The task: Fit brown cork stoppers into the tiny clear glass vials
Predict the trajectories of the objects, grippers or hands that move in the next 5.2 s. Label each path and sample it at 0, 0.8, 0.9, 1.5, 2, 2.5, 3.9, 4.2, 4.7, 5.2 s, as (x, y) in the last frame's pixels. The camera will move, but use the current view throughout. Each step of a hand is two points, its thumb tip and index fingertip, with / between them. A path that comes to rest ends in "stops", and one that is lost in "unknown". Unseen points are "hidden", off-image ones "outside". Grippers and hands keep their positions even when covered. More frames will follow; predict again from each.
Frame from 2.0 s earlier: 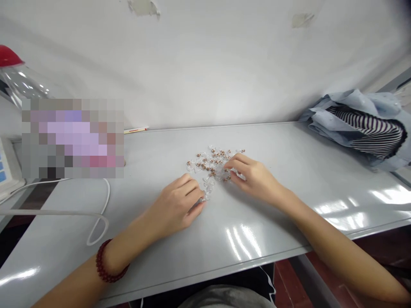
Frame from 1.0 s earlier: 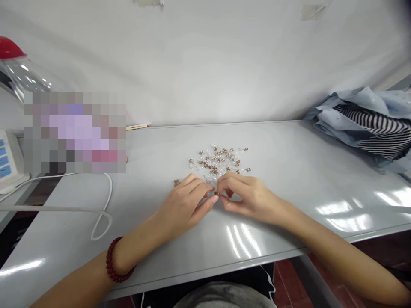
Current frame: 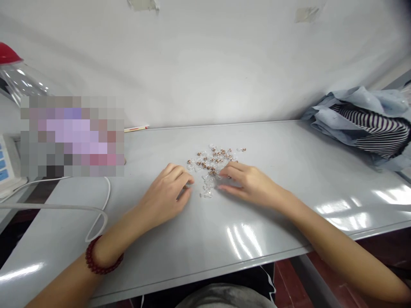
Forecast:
tiny clear glass vial: hidden (219, 173) (217, 176) (208, 190) hidden hidden hidden hidden hidden hidden
tiny clear glass vial: hidden hidden hidden hidden hidden (214, 174) (211, 189) (214, 187) hidden hidden
left hand: (190, 186)/(193, 187) (196, 181)/(195, 184) (205, 190)/(204, 190) (205, 195)/(199, 204) (193, 190)/(191, 187) (191, 177)/(188, 183) (210, 190)/(205, 196) (204, 188)/(200, 194) (190, 185)/(190, 186) (193, 179)/(192, 182)
right hand: (221, 184)/(220, 180) (223, 176)/(215, 172) (219, 179)/(213, 175) (214, 191)/(204, 192) (221, 178)/(219, 182) (217, 176)/(216, 176) (214, 190)/(216, 195) (219, 188)/(222, 195) (222, 185)/(216, 180) (212, 174)/(200, 179)

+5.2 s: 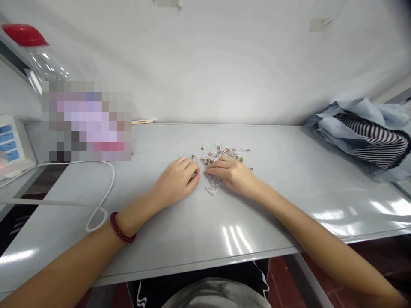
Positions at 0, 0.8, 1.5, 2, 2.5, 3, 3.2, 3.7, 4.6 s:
tiny clear glass vial: hidden hidden hidden hidden (233, 170) (218, 182) (219, 182) (218, 188) hidden
left hand: (197, 174)/(196, 177) (211, 178)/(209, 183) (193, 180)/(191, 181) (194, 175)/(193, 181) (196, 174)/(196, 178) (215, 186)/(212, 191) (216, 188)/(212, 190) (215, 190)/(211, 198) (197, 174)/(196, 179)
right hand: (217, 171)/(204, 175) (213, 174)/(214, 173) (224, 184)/(224, 180) (242, 177)/(241, 174) (243, 175)/(236, 175) (224, 190)/(220, 190) (225, 188)/(223, 186) (222, 192)/(216, 194) (218, 150)/(212, 149)

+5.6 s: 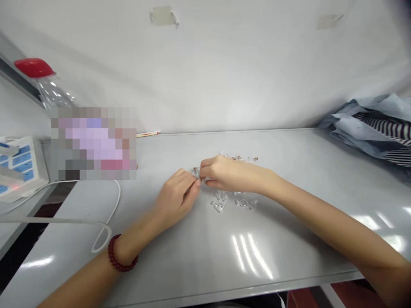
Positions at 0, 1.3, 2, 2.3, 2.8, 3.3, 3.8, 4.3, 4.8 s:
tiny clear glass vial: hidden (196, 169) (199, 177) (197, 178) (208, 173) hidden hidden hidden hidden
small brown cork stopper: hidden hidden (196, 178) (194, 179) (205, 186) (205, 186) hidden hidden hidden
left hand: (197, 181)/(195, 194) (200, 187)/(199, 195) (200, 180)/(202, 177) (196, 179)/(194, 186) (202, 189)/(196, 195) (204, 192)/(207, 187) (202, 191)/(201, 196) (199, 181)/(198, 178) (196, 183)/(196, 193)
right hand: (211, 180)/(215, 188) (203, 171)/(195, 175) (198, 178)/(190, 164) (197, 180)/(195, 179) (218, 178)/(216, 186) (211, 169)/(205, 170) (209, 175)/(204, 178) (202, 171)/(200, 170) (200, 176)/(198, 178)

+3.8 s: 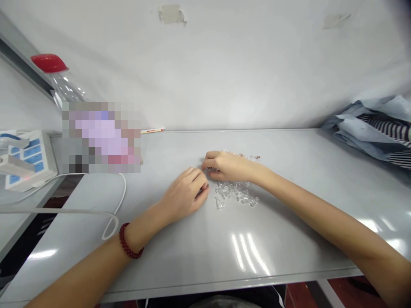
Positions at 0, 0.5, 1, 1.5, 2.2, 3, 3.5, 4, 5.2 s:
tiny clear glass vial: (205, 169) (205, 167) (203, 172) (216, 178) hidden hidden hidden hidden hidden
left hand: (205, 186)/(204, 192) (203, 177)/(202, 174) (199, 179)/(199, 189) (206, 188)/(210, 183) (204, 184)/(206, 186) (204, 182)/(206, 177) (203, 176)/(204, 179) (204, 177)/(208, 180) (200, 187)/(203, 192)
right hand: (212, 172)/(207, 175) (206, 167)/(204, 166) (204, 172)/(201, 174) (225, 185)/(221, 190) (222, 175)/(218, 179) (221, 175)/(217, 178) (205, 176)/(202, 165) (206, 180)/(199, 165) (236, 174)/(242, 171)

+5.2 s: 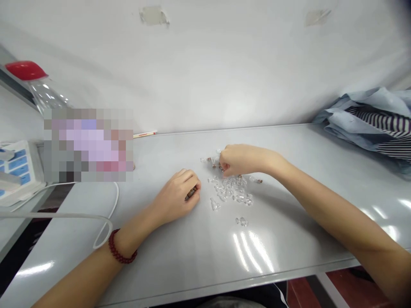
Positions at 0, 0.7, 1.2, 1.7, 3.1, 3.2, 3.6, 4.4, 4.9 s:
tiny clear glass vial: (223, 166) (202, 177) (208, 182) hidden hidden hidden hidden hidden hidden
tiny clear glass vial: hidden hidden hidden (239, 160) (235, 175) (233, 178) hidden hidden hidden
tiny clear glass vial: hidden hidden hidden hidden hidden hidden (250, 174) (228, 176) (215, 190)
left hand: (194, 188)/(198, 194) (198, 180)/(198, 188) (200, 193)/(204, 187) (193, 188)/(199, 190) (196, 183)/(191, 193) (193, 183)/(190, 189) (201, 192)/(204, 186) (207, 189)/(208, 189) (212, 196)/(212, 203)
right hand: (230, 173)/(235, 170) (207, 182)/(211, 182) (213, 185)/(211, 186) (241, 168)/(250, 166) (237, 178)/(237, 181) (237, 179)/(238, 183) (253, 178)/(251, 172) (231, 178)/(224, 174) (216, 191)/(216, 198)

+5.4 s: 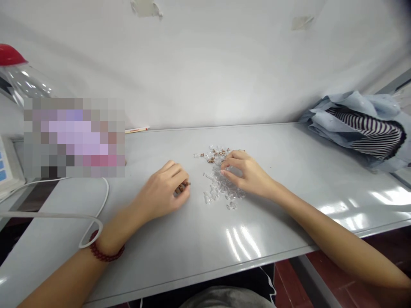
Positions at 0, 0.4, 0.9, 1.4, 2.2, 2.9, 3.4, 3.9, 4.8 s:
tiny clear glass vial: (196, 155) (196, 155) (188, 159) (184, 167) (190, 162) hidden hidden hidden hidden
small brown cork stopper: (202, 155) (202, 155) (188, 164) (181, 169) (178, 176) hidden hidden hidden hidden
tiny clear glass vial: hidden hidden hidden hidden (189, 153) (209, 150) (207, 152) hidden hidden
left hand: (186, 184)/(185, 189) (198, 188)/(200, 188) (190, 182)/(192, 187) (182, 171)/(182, 173) (178, 176)/(177, 181) (178, 166)/(180, 165) (179, 166)/(180, 166) (180, 165)/(181, 166) (167, 178)/(166, 174)
right hand: (223, 170)/(223, 174) (224, 167)/(221, 170) (205, 156)/(191, 158) (188, 168)/(182, 173) (197, 165)/(197, 170) (212, 150)/(208, 154) (211, 151)/(208, 157) (224, 169)/(218, 167) (294, 225)/(286, 227)

